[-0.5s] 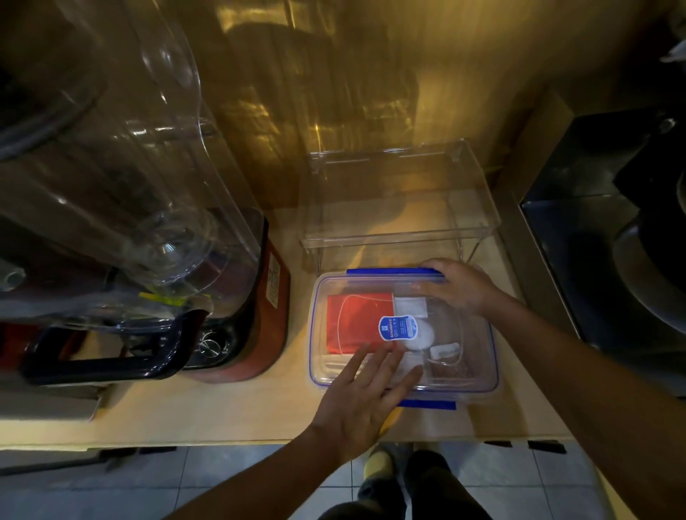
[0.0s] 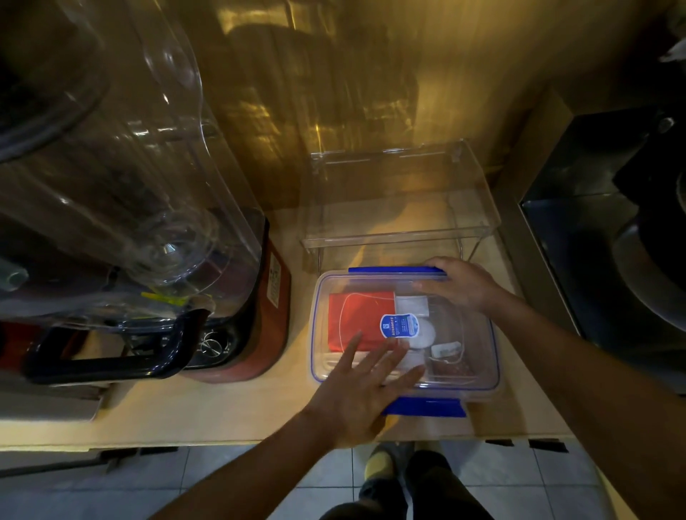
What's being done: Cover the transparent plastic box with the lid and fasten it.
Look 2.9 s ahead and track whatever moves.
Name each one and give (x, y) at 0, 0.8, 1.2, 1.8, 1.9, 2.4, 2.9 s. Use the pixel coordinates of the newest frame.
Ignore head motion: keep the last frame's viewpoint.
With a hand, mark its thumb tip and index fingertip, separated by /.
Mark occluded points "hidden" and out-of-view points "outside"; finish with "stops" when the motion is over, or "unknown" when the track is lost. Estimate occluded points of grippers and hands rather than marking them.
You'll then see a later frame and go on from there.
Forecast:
clear plastic box with blue-latched lid: (405, 333) (404, 328) (404, 328) (401, 328) (399, 329) (408, 324) (417, 144)
left hand: (388, 422)/(416, 365) (407, 397)/(434, 353) (409, 390)/(433, 356) (343, 312)/(312, 290) (336, 312)/(327, 318) (327, 319)/(326, 298) (307, 149)/(291, 121)
right hand: (409, 283)/(416, 272) (384, 278)/(387, 258) (382, 275)/(386, 261) (459, 288)/(472, 280) (466, 295)/(468, 308) (485, 284)/(481, 299) (511, 78)/(497, 103)

